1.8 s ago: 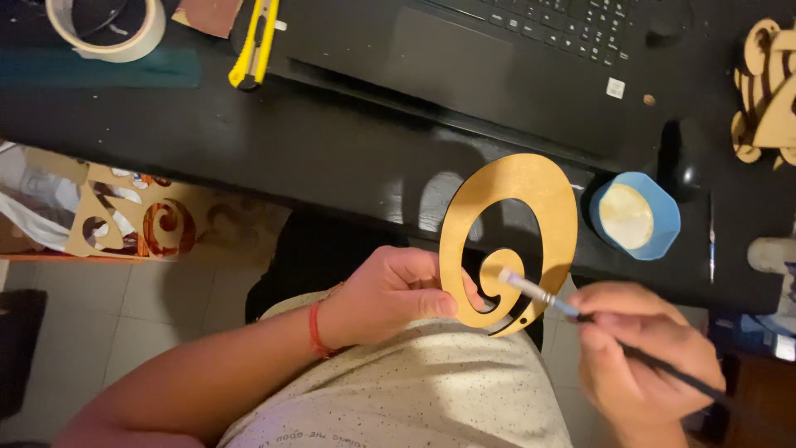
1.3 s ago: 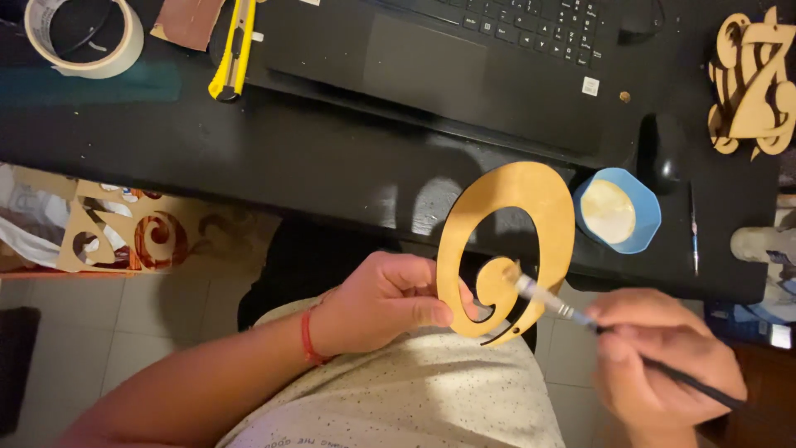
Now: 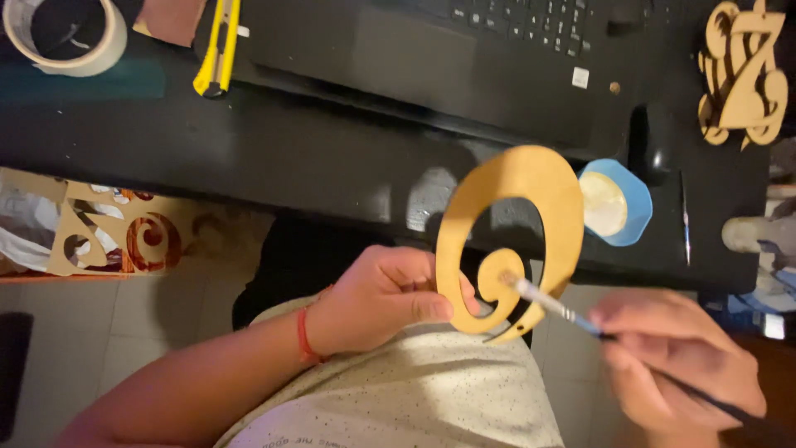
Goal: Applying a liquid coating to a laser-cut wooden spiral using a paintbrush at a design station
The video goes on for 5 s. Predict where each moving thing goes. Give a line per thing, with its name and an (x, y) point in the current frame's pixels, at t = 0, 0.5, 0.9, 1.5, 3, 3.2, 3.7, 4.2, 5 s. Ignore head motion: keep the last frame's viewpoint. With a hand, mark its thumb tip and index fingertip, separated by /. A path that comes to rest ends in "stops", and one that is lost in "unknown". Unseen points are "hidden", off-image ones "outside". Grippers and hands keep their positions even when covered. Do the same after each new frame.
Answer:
wooden spiral letter O: (505, 256) (511, 261) (509, 256) (515, 254) (504, 242) (509, 248) (426, 202) (421, 205) (420, 205)
flat paintbrush with black handle: (628, 351) (631, 343) (648, 358) (658, 382) (715, 365) (735, 354) (598, 276) (567, 250) (560, 238)
left hand: (458, 309)/(473, 298) (462, 312)/(479, 306) (459, 307)/(475, 300) (471, 318)/(482, 304) (454, 302)/(467, 296) (450, 305)/(469, 301) (418, 245)/(420, 239) stops
right hand: (607, 348)/(614, 332) (606, 339)/(626, 329) (637, 357)/(648, 348) (639, 383)/(628, 372) (689, 357)/(702, 350) (721, 348)/(735, 341) (562, 260)/(572, 267) (525, 230)/(532, 240) (517, 221)/(528, 232)

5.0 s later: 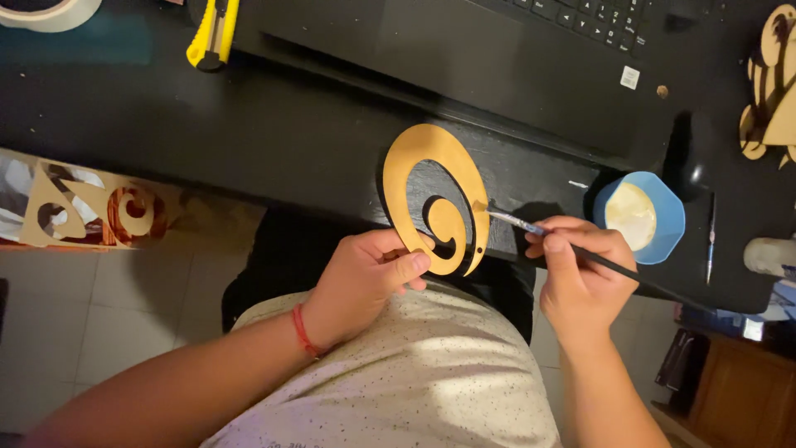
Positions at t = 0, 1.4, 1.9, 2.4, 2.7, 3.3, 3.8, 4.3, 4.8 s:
wooden spiral letter O: (439, 207) (440, 206) (441, 204) (439, 206) (439, 205) (438, 206) (427, 211) (147, 160) (436, 204)
flat paintbrush with black handle: (591, 256) (594, 286) (587, 312) (609, 281) (598, 274) (600, 279) (668, 292) (504, 172) outside
left hand: (430, 257)/(431, 245) (425, 257)/(436, 256) (426, 256)/(432, 256) (430, 255)/(431, 251) (427, 255)/(431, 246) (425, 254)/(430, 243) (412, 284)/(411, 267) (182, 288)/(196, 245) (389, 301)/(397, 284)
right hand: (545, 233)/(556, 246) (561, 270)/(567, 276) (546, 295)/(548, 302) (577, 260)/(583, 274) (558, 254)/(566, 265) (553, 257)/(562, 274) (737, 303)/(688, 293) (486, 176)/(477, 190) outside

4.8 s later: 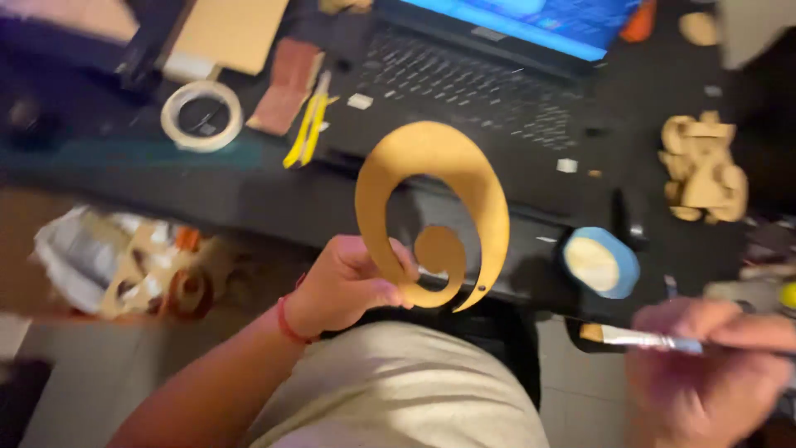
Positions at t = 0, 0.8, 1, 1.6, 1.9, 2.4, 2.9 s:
wooden spiral letter O: (434, 231) (586, 304) (584, 307) (592, 326) (596, 321) (597, 326) (601, 334)
flat paintbrush with black handle: (696, 346) outside outside outside outside outside outside
left hand: (406, 298)/(411, 285) (525, 357)/(537, 343) (523, 359)/(538, 345) (534, 377)/(543, 366) (538, 369)/(538, 367) (539, 363)/(551, 358) (542, 366)/(540, 365)
right hand: (716, 337)/(724, 342) outside outside outside outside outside outside

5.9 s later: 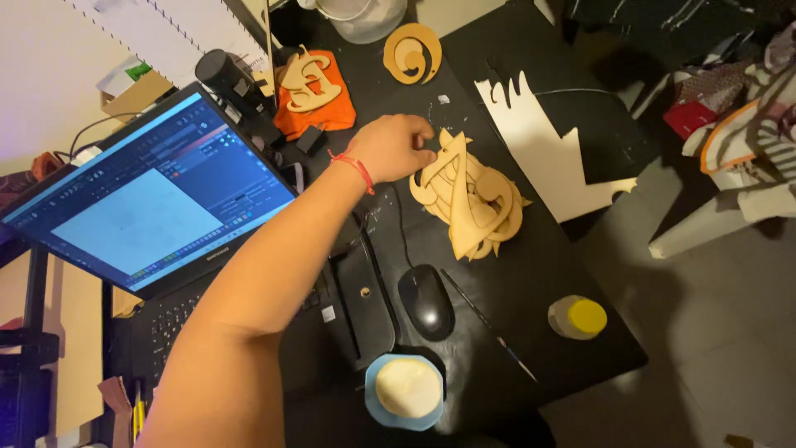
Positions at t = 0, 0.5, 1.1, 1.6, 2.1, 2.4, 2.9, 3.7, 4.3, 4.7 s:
flat paintbrush with black handle: hidden hidden outside (475, 365) (434, 299) (447, 294) stops
wooden letter Z: (460, 197) (460, 201) (394, 242) outside outside outside outside outside outside outside
left hand: (430, 156)/(425, 142) (464, 242)/(440, 251) (373, 305)/(371, 298) outside outside outside outside outside outside outside

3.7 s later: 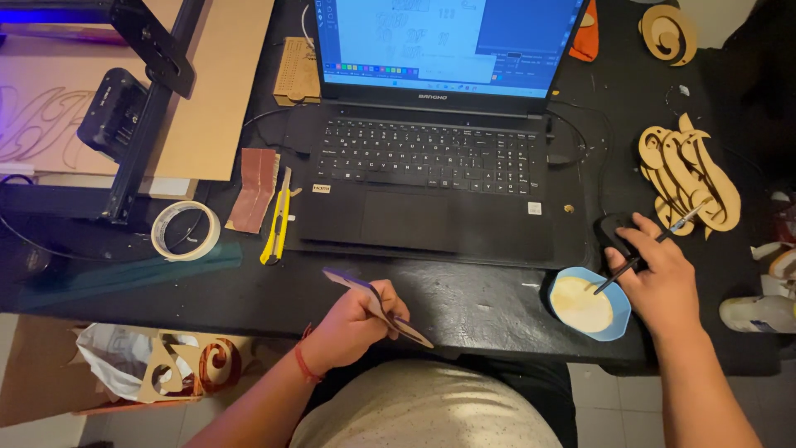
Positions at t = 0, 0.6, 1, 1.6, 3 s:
left hand: (383, 329)/(376, 316) (381, 331)/(373, 316) (384, 329)/(373, 317) (382, 329)/(372, 316) (389, 328)/(395, 311)
right hand: (613, 257)/(618, 234) (614, 250)/(622, 226) (614, 251)/(622, 229) (613, 250)/(622, 227) (632, 245)/(637, 221)

